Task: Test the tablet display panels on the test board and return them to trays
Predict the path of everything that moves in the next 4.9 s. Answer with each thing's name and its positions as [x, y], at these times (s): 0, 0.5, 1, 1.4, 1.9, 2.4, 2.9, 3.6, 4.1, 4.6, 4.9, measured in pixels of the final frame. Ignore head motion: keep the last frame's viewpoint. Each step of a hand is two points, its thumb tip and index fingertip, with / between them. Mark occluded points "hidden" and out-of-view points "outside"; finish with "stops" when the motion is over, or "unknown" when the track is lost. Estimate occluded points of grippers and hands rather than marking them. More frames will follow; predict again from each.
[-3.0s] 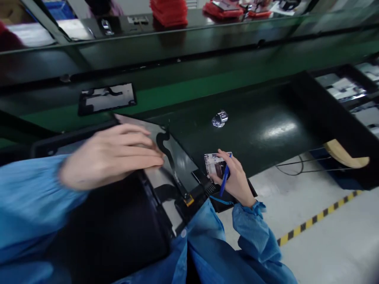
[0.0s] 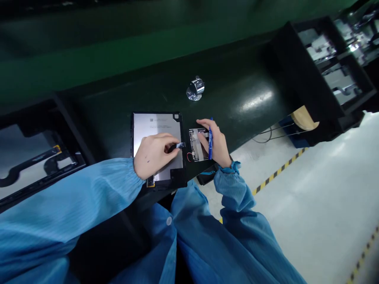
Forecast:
tablet display panel: [158, 148] [157, 148] [158, 147] [157, 148] [157, 148] [157, 149] [157, 150] [138, 150] [183, 147] [151, 135] [149, 134]
blue pen: [211, 140] [208, 152] [207, 154] [207, 154] [205, 152] [203, 151] [202, 151] [183, 164] [224, 153] [206, 161] [211, 157]
small test circuit board: [202, 144] [201, 151] [201, 151] [201, 151] [202, 151] [201, 152] [202, 152] [206, 152] [202, 154] stops
left hand: [178, 147]/[181, 145] [181, 150]/[183, 149] [182, 150]/[184, 150] [182, 151]/[184, 151] [182, 151]/[185, 151] [182, 150]/[184, 150] [184, 151]/[186, 147] [112, 125]/[130, 123] [133, 127]/[147, 130] [113, 125]/[133, 123] [114, 126]/[130, 123]
right hand: [199, 134]/[199, 123] [197, 142]/[193, 134] [196, 143]/[192, 137] [195, 143]/[192, 138] [193, 148]/[192, 138] [189, 145]/[190, 136] [191, 143]/[192, 133] [174, 184]/[172, 135] [199, 135]/[196, 117] [191, 160]/[200, 134] [204, 148]/[204, 146]

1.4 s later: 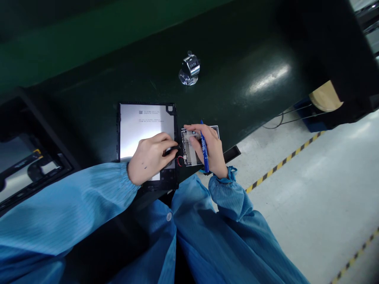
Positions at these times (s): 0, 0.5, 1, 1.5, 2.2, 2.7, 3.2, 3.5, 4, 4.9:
tablet display panel: [147, 145] [148, 145] [148, 147] [147, 147] [120, 151] [174, 144] [139, 131] [138, 130] [140, 133] [135, 128]
blue pen: [205, 150] [203, 147] [201, 145] [199, 146] [177, 163] [224, 150] [204, 158] [210, 153] [208, 153] [180, 157]
small test circuit board: [200, 146] [200, 145] [200, 146] [200, 147] [203, 148] [199, 150] [195, 151] [198, 148] [200, 148] [186, 151]
left hand: [176, 147]/[179, 147] [176, 147]/[180, 147] [177, 146]/[180, 146] [178, 148]/[182, 142] [77, 125]/[103, 120] [111, 124]/[132, 125] [91, 123]/[118, 119] [93, 124]/[115, 119] [94, 125]/[121, 121] [94, 125]/[119, 119]
right hand: [191, 137]/[187, 131] [190, 143]/[186, 132] [184, 139]/[185, 129] [187, 138]/[187, 125] [169, 184]/[162, 131] [191, 130]/[188, 107] [187, 157]/[196, 126] [201, 142]/[201, 140] [201, 139]/[202, 142] [152, 154]/[187, 105]

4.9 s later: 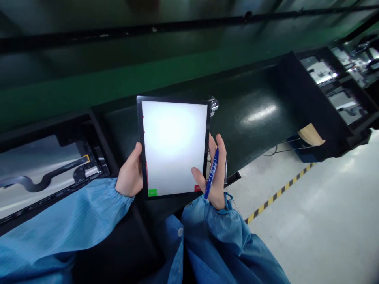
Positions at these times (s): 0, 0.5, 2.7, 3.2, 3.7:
tablet display panel: [174, 147] [177, 151] [172, 172] [182, 169] [177, 163]
blue pen: [212, 172] [234, 136] [219, 126] [230, 121] [202, 160]
right hand: [189, 168]/[219, 136] [214, 116]/[215, 121] [208, 114]/[197, 109] [228, 106]/[206, 109] [183, 176]/[181, 136]

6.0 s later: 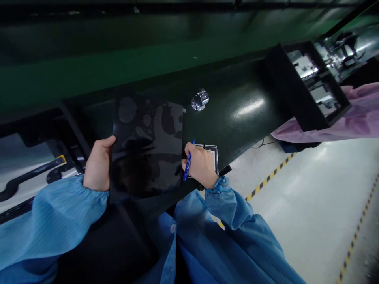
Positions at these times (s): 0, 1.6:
tablet display panel: [148, 148] outside
blue pen: [188, 162] [228, 140]
left hand: [115, 140]/[115, 137] [55, 36]/outside
right hand: [188, 159]/[187, 156] [221, 123]/[220, 117]

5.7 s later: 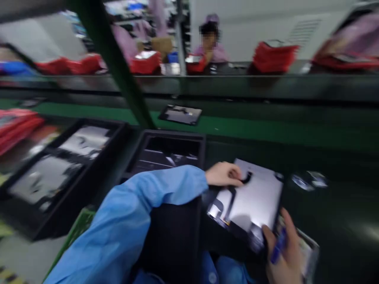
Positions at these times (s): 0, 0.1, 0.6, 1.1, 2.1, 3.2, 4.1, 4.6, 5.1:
tablet display panel: [248, 201] [242, 198] [242, 198] [249, 198] [249, 197] [248, 197] [241, 192] stops
blue pen: hidden [272, 240] [260, 236] [291, 253] [297, 272] [313, 269] [313, 276] [302, 264] [294, 258]
small test circuit board: [303, 254] [303, 254] [303, 254] [298, 252] [301, 261] [301, 261] [291, 256] [290, 256] [287, 255]
left hand: [247, 189]/[241, 181] [244, 188]/[239, 182] [260, 196]/[258, 197] [265, 216]/[261, 209] [262, 228]/[268, 227] [277, 232]/[273, 230] [264, 233]/[257, 232] [267, 234]/[257, 235] [260, 233]/[256, 233]

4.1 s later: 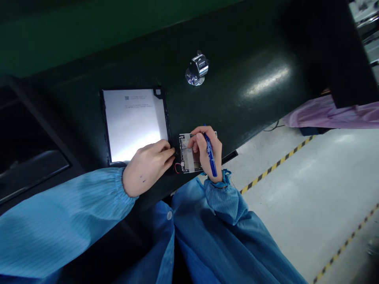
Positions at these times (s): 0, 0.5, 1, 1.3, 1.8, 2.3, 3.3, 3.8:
tablet display panel: [136, 130] [135, 130] [135, 130] [135, 130] [136, 131] [137, 138] [140, 145] [137, 142]
blue pen: [210, 155] [204, 152] [200, 151] [200, 151] [195, 148] [183, 157] [228, 163] [214, 155]
left hand: [174, 153]/[174, 153] [176, 152]/[174, 156] [174, 153]/[174, 154] [176, 153]/[174, 156] [176, 152]/[174, 156] [95, 139]/[97, 127] [92, 121]/[121, 123] [89, 119]/[115, 119]
right hand: [198, 132]/[192, 135] [189, 142]/[189, 136] [186, 150]/[185, 137] [185, 150]/[185, 138] [180, 148]/[183, 137] [170, 179]/[166, 125] [203, 138]/[199, 120] [207, 141]/[208, 151]

